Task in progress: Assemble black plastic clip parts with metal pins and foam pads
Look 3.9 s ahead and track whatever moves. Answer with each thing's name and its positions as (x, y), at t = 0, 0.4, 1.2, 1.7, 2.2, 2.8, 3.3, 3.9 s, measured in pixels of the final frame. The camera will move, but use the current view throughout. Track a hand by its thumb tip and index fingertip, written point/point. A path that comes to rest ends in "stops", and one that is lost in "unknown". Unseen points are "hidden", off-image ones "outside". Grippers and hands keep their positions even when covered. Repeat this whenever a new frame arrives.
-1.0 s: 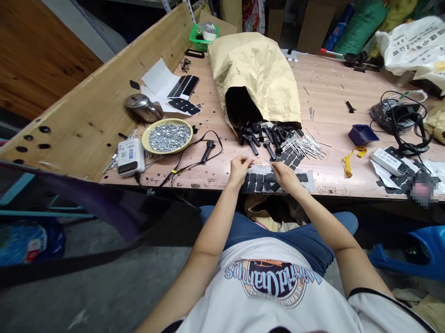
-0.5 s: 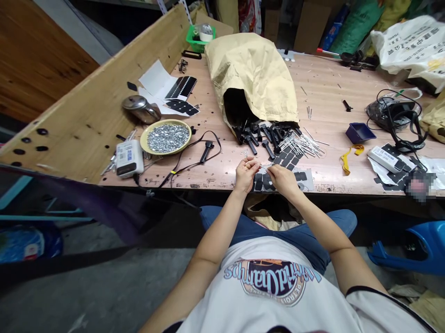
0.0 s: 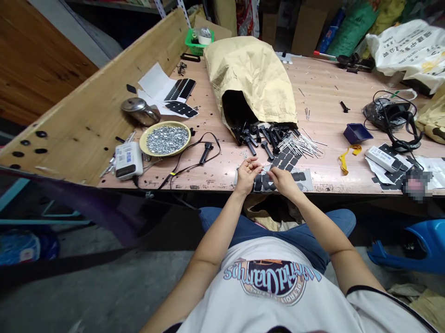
thin white strip: (265, 169) (278, 174) (288, 176) (271, 200) hidden hidden hidden hidden
bunch of black plastic clip parts: hidden hidden hidden hidden hidden (262, 139) (262, 153) (252, 152)
black plastic clip part: hidden hidden hidden hidden hidden (280, 134) (283, 135) (261, 160)
left hand: (262, 167)/(255, 159) (270, 174)/(264, 160) (263, 168)/(260, 163) (256, 158)/(254, 155) (269, 144)/(270, 137) (270, 142)/(266, 140) (267, 141)/(264, 144) (263, 145)/(257, 148)
right hand: (267, 172)/(269, 180) (284, 179)/(280, 179) (294, 183)/(288, 183) (275, 203)/(270, 203) (279, 199)/(275, 199) (279, 138)/(283, 135) (279, 141)/(280, 139) (266, 150)/(261, 147)

